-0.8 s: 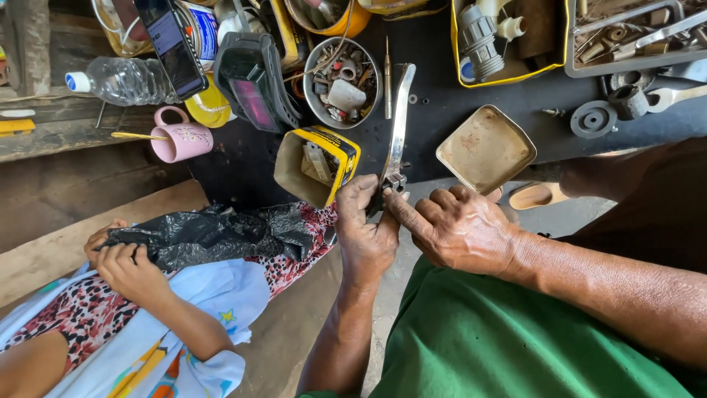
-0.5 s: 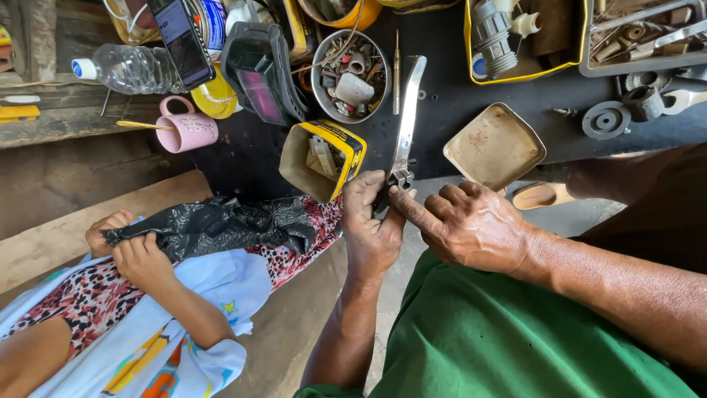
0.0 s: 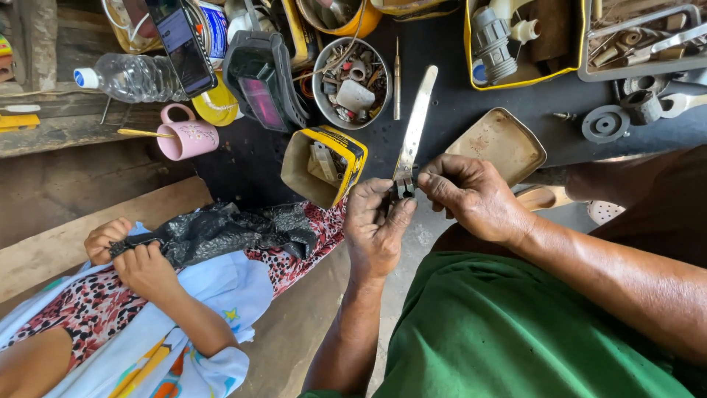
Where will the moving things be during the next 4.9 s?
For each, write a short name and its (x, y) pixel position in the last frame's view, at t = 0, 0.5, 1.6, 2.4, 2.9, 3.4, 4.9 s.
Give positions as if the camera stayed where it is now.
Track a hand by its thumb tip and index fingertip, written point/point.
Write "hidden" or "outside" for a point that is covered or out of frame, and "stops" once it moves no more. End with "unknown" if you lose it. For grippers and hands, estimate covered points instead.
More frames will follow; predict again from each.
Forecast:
curved silver metal pedal lever: (405, 164) (402, 184) (338, 186) (363, 193) (362, 189) (369, 189) (372, 190)
left hand: (412, 200)/(391, 183) (410, 215)/(393, 200) (325, 201)/(328, 191) (350, 195)/(375, 181) (352, 192)/(374, 181) (359, 192)/(381, 182) (361, 188)/(384, 181)
right hand: (421, 175)/(425, 191) (414, 197)/(423, 210) (446, 100)/(445, 92) (373, 202)/(371, 191) (374, 200)/(374, 190) (380, 196)/(386, 192) (391, 192)/(387, 199)

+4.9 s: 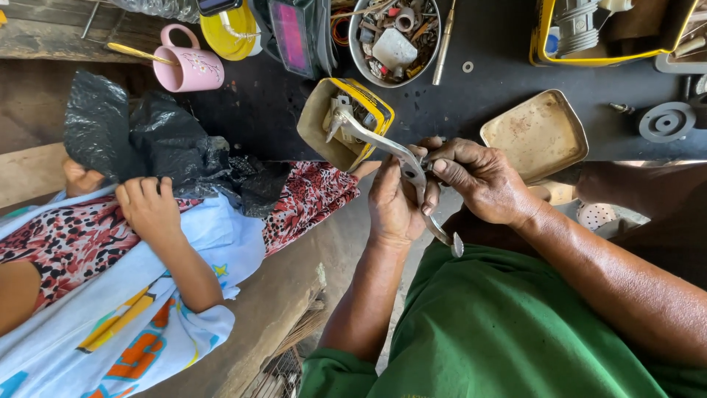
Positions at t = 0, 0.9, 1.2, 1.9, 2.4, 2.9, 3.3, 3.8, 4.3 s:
curved silver metal pedal lever: (405, 158) (414, 163) (401, 162) (410, 163) (424, 161) (424, 164) (425, 168) (429, 165) (437, 161)
left hand: (394, 153)/(421, 150) (405, 163)/(429, 157) (390, 160)/(417, 153) (401, 163)/(423, 159) (415, 163)/(431, 162) (413, 169)/(432, 164) (414, 167)/(432, 164) (418, 164)/(439, 161) (423, 156)/(445, 153)
right hand: (429, 163)/(423, 170) (451, 158)/(451, 173) (463, 169)/(437, 161) (431, 168)/(430, 175) (444, 157)/(444, 177) (443, 162)/(442, 180) (443, 167)/(440, 182) (447, 168)/(444, 178) (462, 160)/(461, 164)

